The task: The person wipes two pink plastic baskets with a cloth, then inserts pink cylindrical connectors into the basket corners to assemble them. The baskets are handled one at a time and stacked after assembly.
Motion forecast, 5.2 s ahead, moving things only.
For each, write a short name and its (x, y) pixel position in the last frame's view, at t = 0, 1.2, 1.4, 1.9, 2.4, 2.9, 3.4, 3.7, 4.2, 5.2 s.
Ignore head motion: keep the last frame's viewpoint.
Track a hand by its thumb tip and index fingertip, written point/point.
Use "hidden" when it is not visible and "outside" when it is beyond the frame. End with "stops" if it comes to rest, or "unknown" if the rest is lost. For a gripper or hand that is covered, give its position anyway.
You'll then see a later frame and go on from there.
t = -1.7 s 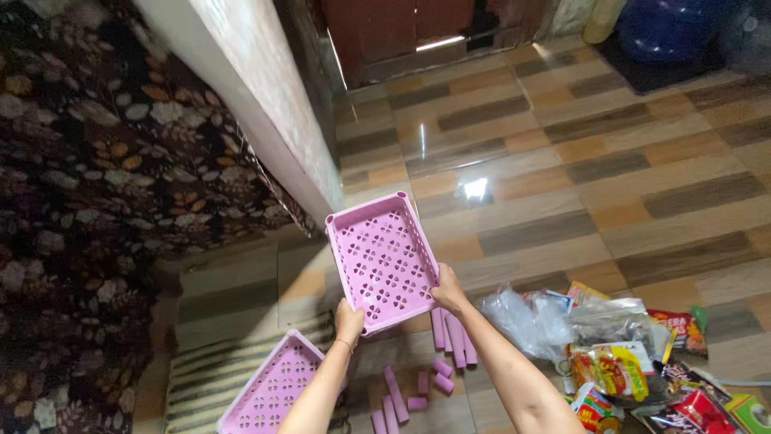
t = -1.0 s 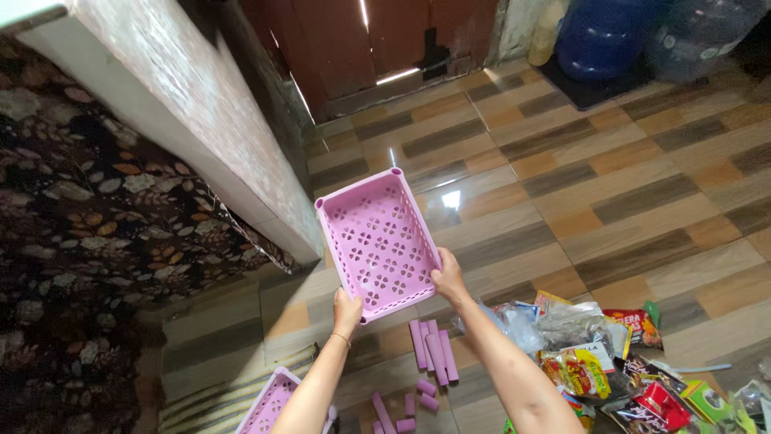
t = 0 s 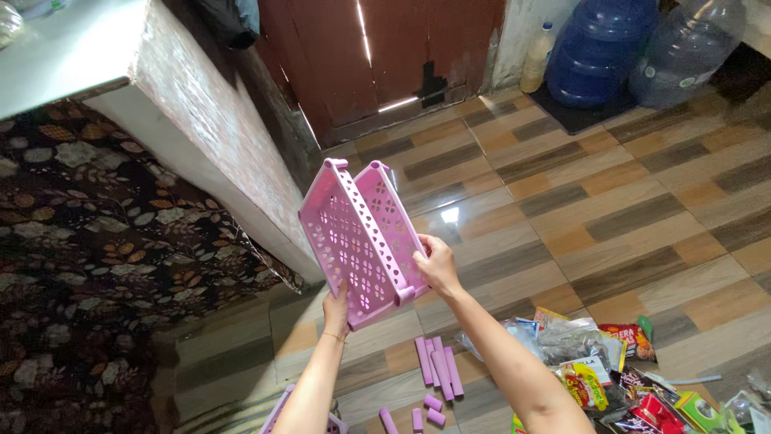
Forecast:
pink basket with orange stain: (390, 223) (442, 162) (424, 174) (420, 183) (403, 182) (401, 161) (410, 162) (419, 164) (417, 172) (388, 197)
pink perforated basket: (349, 246) (382, 288) (393, 291) (410, 304) (414, 266) (415, 258) (426, 269) (431, 273) (419, 268) (381, 276)
left hand: (344, 278)/(347, 275) (345, 299)/(340, 309) (355, 297)/(345, 305) (373, 299)/(363, 306) (350, 245)/(364, 230) (367, 235)/(370, 228) (380, 249)/(387, 256) (387, 252)/(394, 258) (373, 246)/(379, 245) (341, 245)/(349, 248)
right hand: (415, 253)/(415, 237) (484, 207)/(491, 187) (471, 217)/(478, 197) (469, 224)/(475, 204) (458, 214)/(460, 197) (454, 199)/(458, 180) (467, 204)/(472, 182) (477, 206)/(482, 185) (469, 209)/(473, 190) (445, 223)/(446, 204)

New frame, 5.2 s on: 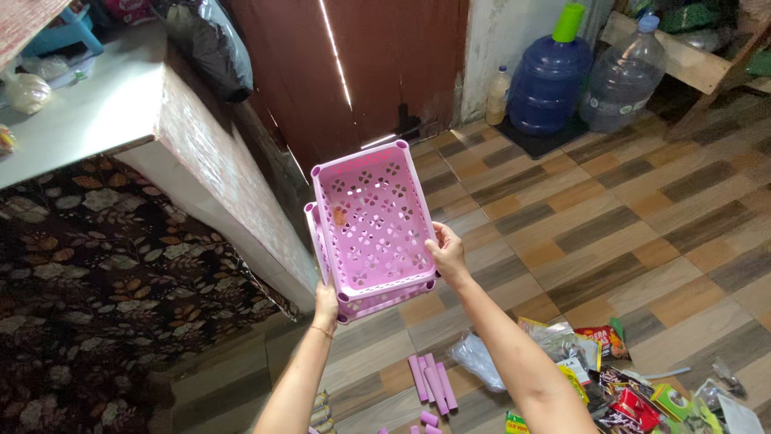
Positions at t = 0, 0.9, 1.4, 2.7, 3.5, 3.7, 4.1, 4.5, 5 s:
pink basket with orange stain: (373, 221) (353, 270) (343, 314) (330, 346) (341, 368) (358, 346) (401, 333) (374, 354) (387, 323)
pink perforated basket: (371, 295) (360, 338) (355, 382) (349, 407) (365, 428) (340, 395) (304, 369) (329, 359) (323, 362)
left hand: (332, 268)/(339, 271) (301, 308)/(320, 300) (295, 350)/(314, 339) (284, 382)/(302, 368) (303, 401)/(316, 390) (315, 400)/(324, 399) (319, 408)/(294, 410) (340, 397)/(317, 396) (313, 382)/(321, 382)
right hand: (427, 241)/(426, 223) (405, 286)/(403, 267) (398, 325)/(393, 307) (384, 352)/(380, 334) (401, 380)/(397, 359) (412, 374)/(408, 354) (432, 362)/(432, 342) (398, 394)/(389, 378) (433, 360)/(437, 337)

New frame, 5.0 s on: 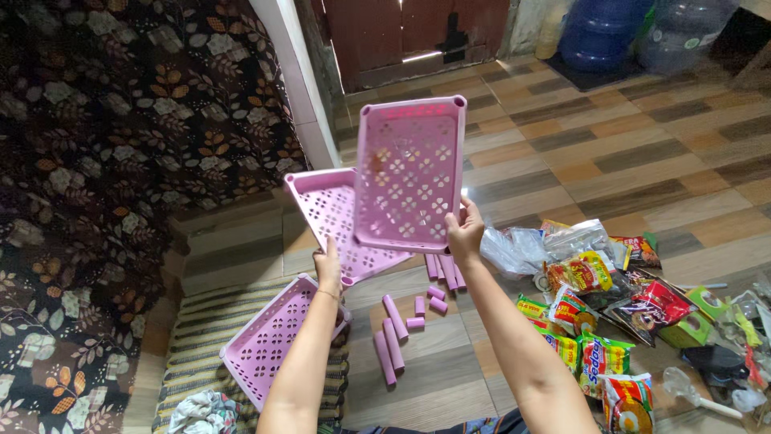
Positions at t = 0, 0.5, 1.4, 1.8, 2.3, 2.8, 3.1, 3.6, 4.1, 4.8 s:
pink basket with orange stain: (410, 176) (385, 220) (382, 233) (380, 247) (377, 252) (380, 254) (379, 250) (379, 250) (375, 248) (371, 256)
pink perforated basket: (341, 223) (390, 243) (386, 252) (382, 258) (379, 263) (381, 265) hidden hidden hidden hidden
left hand: (330, 235)/(336, 244) (331, 242)/(356, 238) (331, 248)/(356, 249) (354, 266)/(354, 266) (353, 270)/(350, 272) (353, 270)/(338, 269) (388, 281)/(368, 262) (404, 295)/(409, 286) (391, 290)/(395, 285) (397, 294)/(400, 292)
right hand: (448, 216)/(455, 197) (436, 236)/(433, 222) (428, 242)/(431, 228) (420, 259)/(425, 247) (412, 263)/(417, 250) (420, 262)/(423, 256) (446, 267)/(446, 261) (429, 307)/(429, 292) (433, 307)/(436, 294) (427, 296)/(432, 284)

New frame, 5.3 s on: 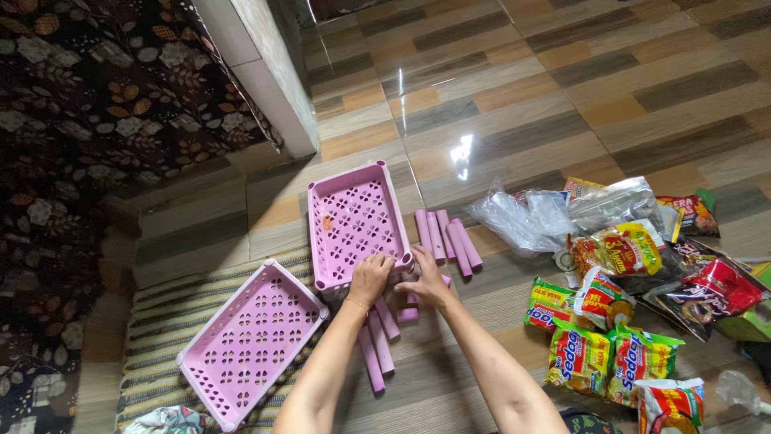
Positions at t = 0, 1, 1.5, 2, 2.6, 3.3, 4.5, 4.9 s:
pink basket with orange stain: (358, 224) (354, 216) (346, 214) (336, 225) (335, 228) (302, 202) (261, 199) (256, 224)
pink perforated basket: (361, 245) (360, 244) (369, 213) (361, 222) (365, 225) (375, 188) (354, 236) (354, 236)
left hand: (388, 268)/(391, 262) (386, 244)/(386, 244) (348, 173)/(346, 183) (338, 183)/(334, 182) (337, 205)/(333, 213) (321, 200)/(313, 206) (239, 245)/(256, 243) (235, 267)/(248, 260)
right hand: (397, 283)/(411, 246) (400, 257)/(411, 231) (369, 253)/(388, 220) (353, 227)/(371, 204) (354, 222)/(372, 218) (395, 193)/(409, 185) (376, 281)/(379, 262) (380, 296)/(385, 270)

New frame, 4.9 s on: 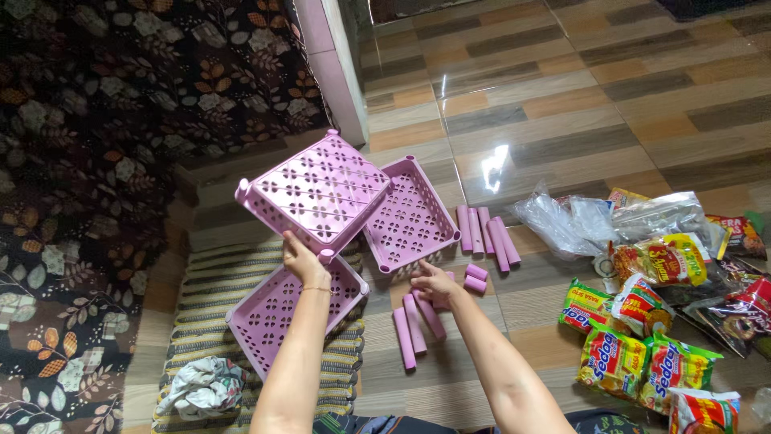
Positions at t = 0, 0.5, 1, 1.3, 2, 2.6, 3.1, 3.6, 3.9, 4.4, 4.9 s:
pink basket with orange stain: (316, 194) (295, 243) (298, 252) stops
pink perforated basket: (406, 217) (406, 217) (406, 217) (406, 217) (406, 217) (403, 209) (405, 210) (414, 204) (407, 223) (412, 253) (410, 256)
short pink connector tube: (477, 272) (470, 270) (472, 268) (472, 267) (470, 268) (476, 255) (487, 256) (484, 242) (469, 240) (449, 206) (438, 200)
left hand: (287, 234)/(298, 230) (264, 287)/(279, 283) (269, 297)/(287, 303) (280, 284)/(293, 304) (295, 283)/(275, 309) (420, 268)/(415, 244) (426, 253)/(428, 247) (420, 208)/(415, 204) (388, 195)/(386, 196) (411, 215)/(386, 200) (413, 219)/(388, 179)
right hand: (413, 281)/(419, 258) (468, 261)/(466, 250) (469, 284)/(470, 270) (466, 292)/(468, 275) (467, 282)/(470, 267) (468, 262)/(474, 258) (488, 254)/(478, 251) (472, 248)/(473, 233) (465, 227)/(458, 224) (433, 205)/(434, 183) (426, 201)/(427, 180)

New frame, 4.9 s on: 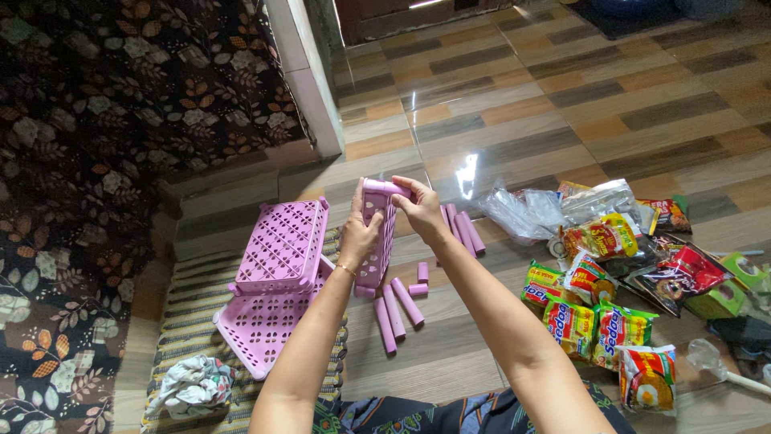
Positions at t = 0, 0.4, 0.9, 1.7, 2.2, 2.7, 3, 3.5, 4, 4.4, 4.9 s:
pink perforated basket: (376, 236) (375, 237) (375, 237) (378, 232) (378, 220) (382, 211) (384, 211) (368, 207) (369, 225) stops
short pink connector tube: (399, 189) (394, 190) (394, 189) (397, 185) (400, 176) (406, 166) (411, 168) (377, 150) (381, 157) (379, 155) (377, 152)
short pink connector tube: (423, 271) (423, 271) (423, 271) (423, 271) (423, 271) (421, 274) (425, 274) (412, 256) (383, 223) stops
left hand: (382, 213)/(358, 179) (384, 215)/(363, 177) (385, 217)/(367, 178) (383, 225)/(367, 192) (375, 225)/(367, 226) (367, 211)/(367, 215) (364, 215)/(363, 211) (351, 201)/(353, 190) (356, 201)/(354, 184) stops
right hand: (393, 198)/(393, 179) (388, 196)/(389, 178) (387, 196)/(387, 179) (392, 190)/(398, 165) (418, 220)/(422, 203) (432, 287)/(414, 274) (426, 283)/(418, 275) (403, 266)/(410, 249) (374, 233)/(374, 215) (375, 229)/(372, 213) (376, 235)/(370, 204)

